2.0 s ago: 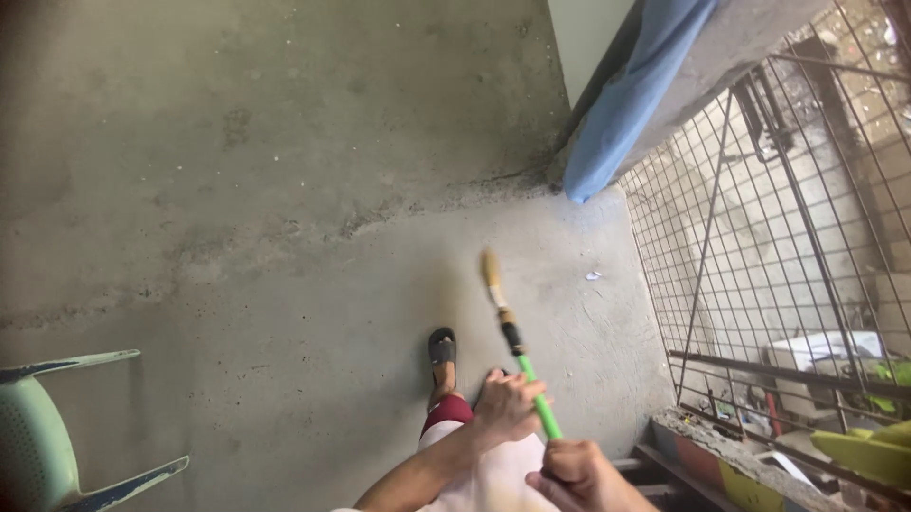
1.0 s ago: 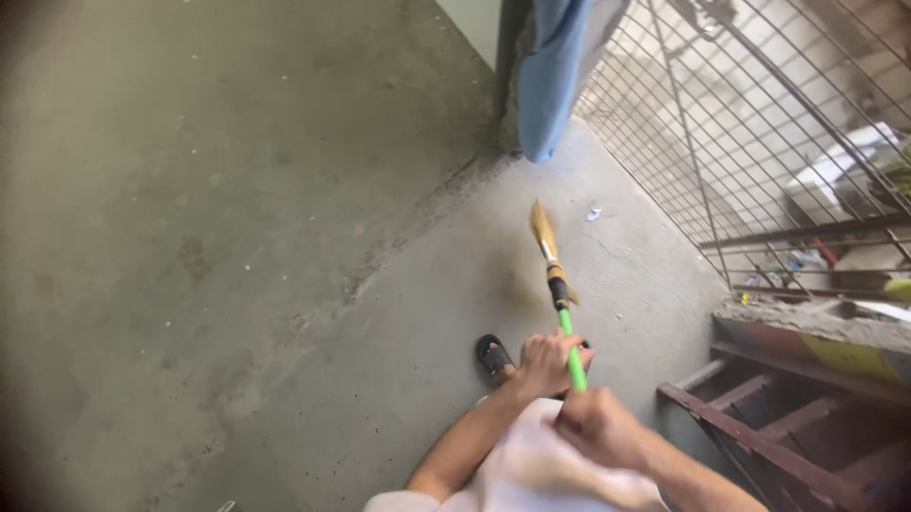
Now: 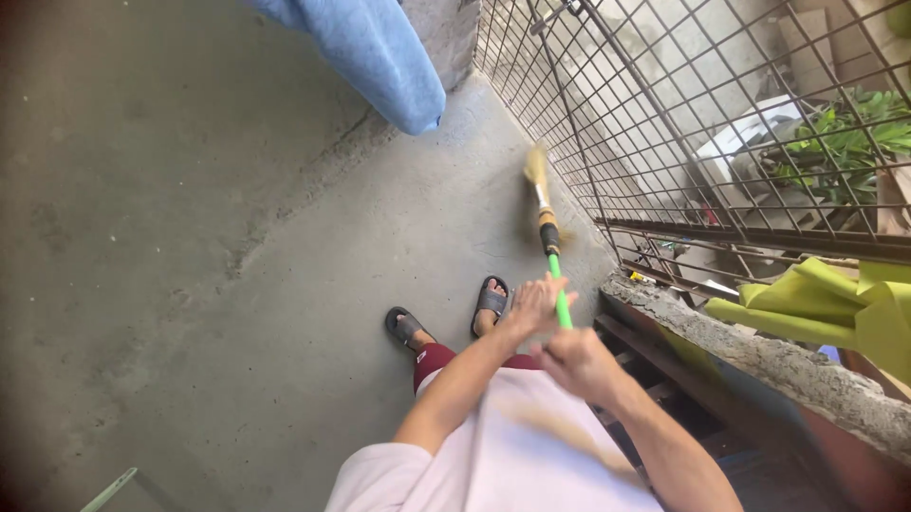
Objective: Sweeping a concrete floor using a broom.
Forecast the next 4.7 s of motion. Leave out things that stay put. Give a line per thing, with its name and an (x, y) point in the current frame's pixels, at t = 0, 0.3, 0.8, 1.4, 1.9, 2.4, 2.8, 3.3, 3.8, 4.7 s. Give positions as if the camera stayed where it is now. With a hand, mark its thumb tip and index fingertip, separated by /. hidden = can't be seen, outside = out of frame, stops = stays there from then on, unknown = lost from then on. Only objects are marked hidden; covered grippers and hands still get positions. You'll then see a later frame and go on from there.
straw broom with green handle: (551, 242) (447, 290) (506, 254) (418, 314) (496, 217) (505, 266) (358, 442) outside outside outside
left hand: (574, 301)/(560, 292) (504, 353)/(487, 351) (538, 274)/(543, 275) (475, 352)/(460, 351) (544, 251)/(533, 247) (551, 330)/(538, 319) (424, 426)/(412, 432) (306, 507)/outside (184, 481)/(190, 484) outside/(4, 378)
right hand: (534, 359)/(557, 370) (504, 460)/(541, 454) (534, 325)/(532, 323) (487, 413)/(510, 415) (538, 277)/(540, 281) (535, 411)/(569, 416) outside outside outside outside

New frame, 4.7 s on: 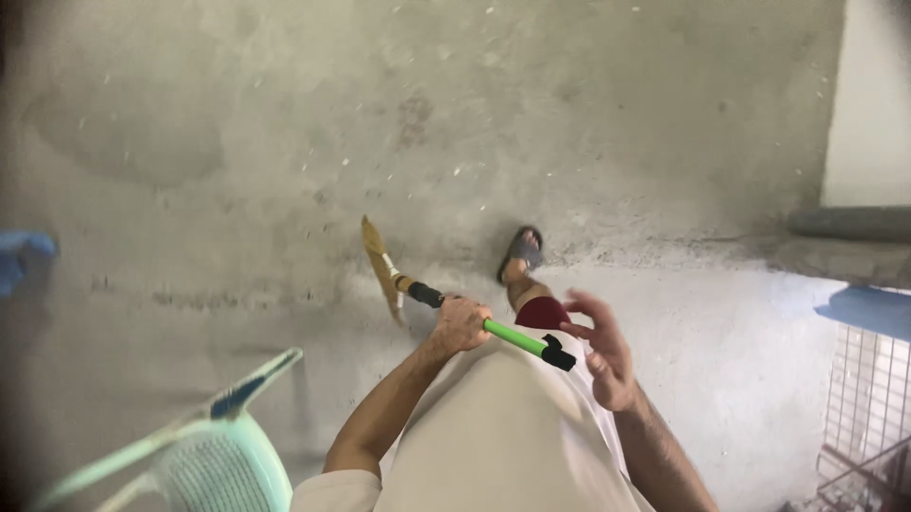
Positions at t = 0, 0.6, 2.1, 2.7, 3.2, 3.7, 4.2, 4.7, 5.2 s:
straw broom with green handle: (427, 296) (564, 107) outside outside outside outside outside outside outside
left hand: (487, 323)/(485, 323) (580, 188)/(568, 186) outside outside outside outside outside outside (809, 28)/(805, 24)
right hand: (583, 342)/(579, 303) (698, 174)/(706, 168) outside outside outside outside outside outside outside

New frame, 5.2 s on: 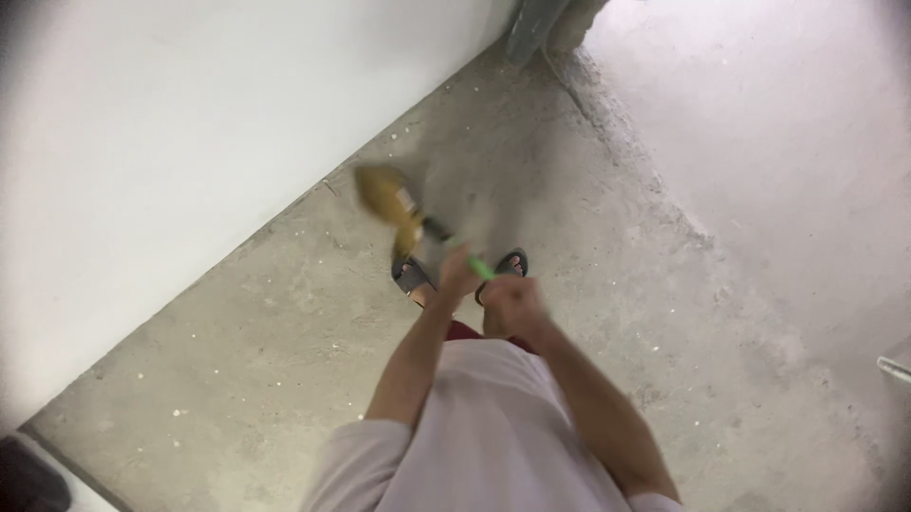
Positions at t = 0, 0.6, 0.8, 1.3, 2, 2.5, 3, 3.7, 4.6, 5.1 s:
straw broom with green handle: (438, 232) (499, 192) (574, 185) (588, 180) (790, 291) (796, 431) (829, 297) outside outside outside
left hand: (490, 260)/(477, 258) (533, 249)/(523, 243) (581, 238)/(573, 221) (602, 271)/(570, 258) (725, 392)/(710, 360) (699, 448)/(704, 450) (770, 374)/(776, 373) (848, 279)/(849, 282) outside outside
right hand: (495, 290)/(490, 297) (591, 295)/(592, 315) (600, 266)/(597, 284) (671, 337)/(688, 362) (795, 484)/(792, 487) (798, 489)/(788, 483) (819, 439)/(815, 436) outside unknown

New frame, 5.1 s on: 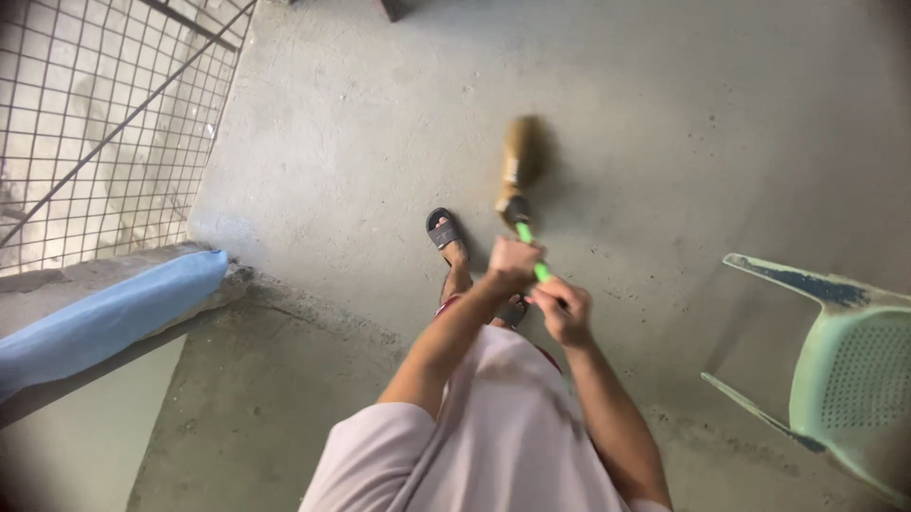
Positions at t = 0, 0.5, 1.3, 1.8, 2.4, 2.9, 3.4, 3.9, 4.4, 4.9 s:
straw broom with green handle: (518, 213) (364, 99) (280, 22) (228, 129) (113, 30) (234, 195) (30, 13) (200, 194) (92, 176) (137, 209)
left hand: (533, 264)/(533, 253) (470, 174)/(466, 168) (356, 77)/(353, 78) (323, 98)/(321, 113) outside/(210, 18) (284, 126)/(302, 150) outside (248, 129)/(263, 146) (153, 135)/(159, 150) (204, 155)/(217, 168)
right hand: (539, 291)/(539, 302) (483, 154)/(482, 163) (328, 39)/(344, 49) (319, 68)/(327, 35) outside (194, 66)/(190, 43) outside (146, 66)/(136, 41) (75, 139)/(70, 124) (96, 129)/(85, 104)

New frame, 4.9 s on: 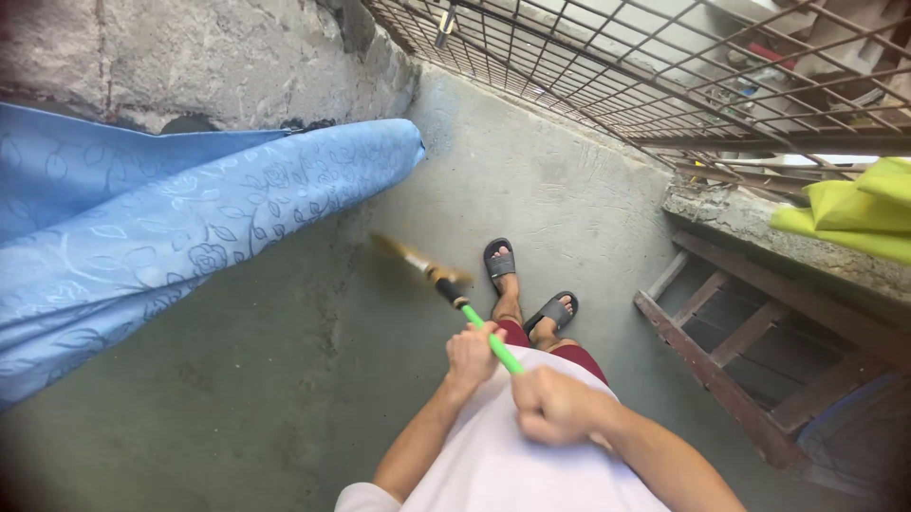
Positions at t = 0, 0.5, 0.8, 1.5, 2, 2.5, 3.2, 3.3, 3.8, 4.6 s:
straw broom with green handle: (451, 293) (531, 208) (465, 294) (499, 147) (602, 361) (627, 404) (663, 402) (653, 363) (544, 307) (532, 203)
left hand: (505, 330)/(494, 329) (565, 254)/(553, 249) (511, 340)/(500, 338) (528, 192)/(518, 180) (632, 453)/(629, 435) (590, 417)/(589, 414) (617, 427)/(618, 420) (615, 384)/(615, 379) (574, 366)/(557, 361) (573, 269)/(562, 263)
right hand: (520, 414)/(541, 410) (554, 333)/(568, 337) (526, 449)/(542, 445) (511, 260)/(527, 264) outside (617, 480)/(608, 481) (653, 501)/(641, 510) (651, 448)/(639, 458) (628, 475)/(640, 487) (569, 375)/(582, 376)

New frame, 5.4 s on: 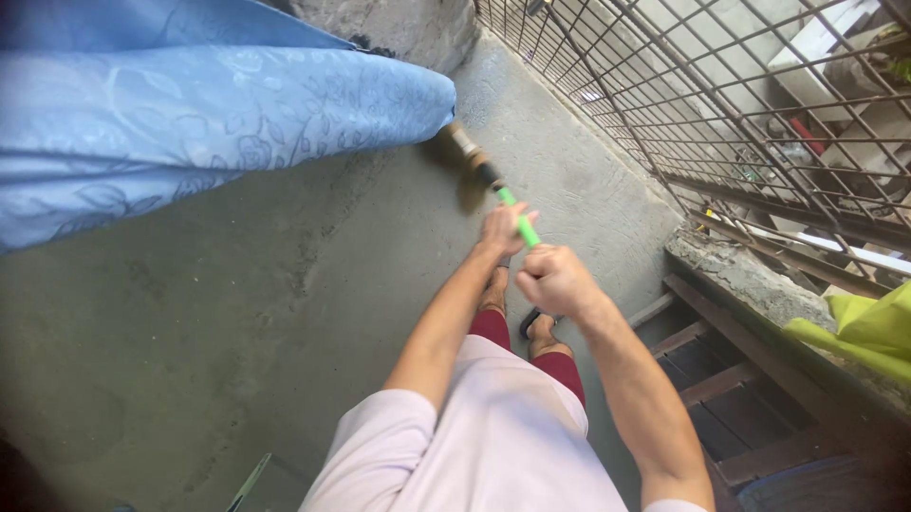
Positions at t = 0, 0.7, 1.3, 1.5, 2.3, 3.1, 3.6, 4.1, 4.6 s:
straw broom with green handle: (490, 176) (444, 410) outside (432, 491) outside outside outside outside outside
left hand: (535, 218)/(524, 218) (516, 421)/(504, 419) (472, 501)/(466, 503) (492, 464)/(486, 462) outside outside outside outside outside
right hand: (517, 280)/(528, 286) outside outside outside outside outside outside outside outside

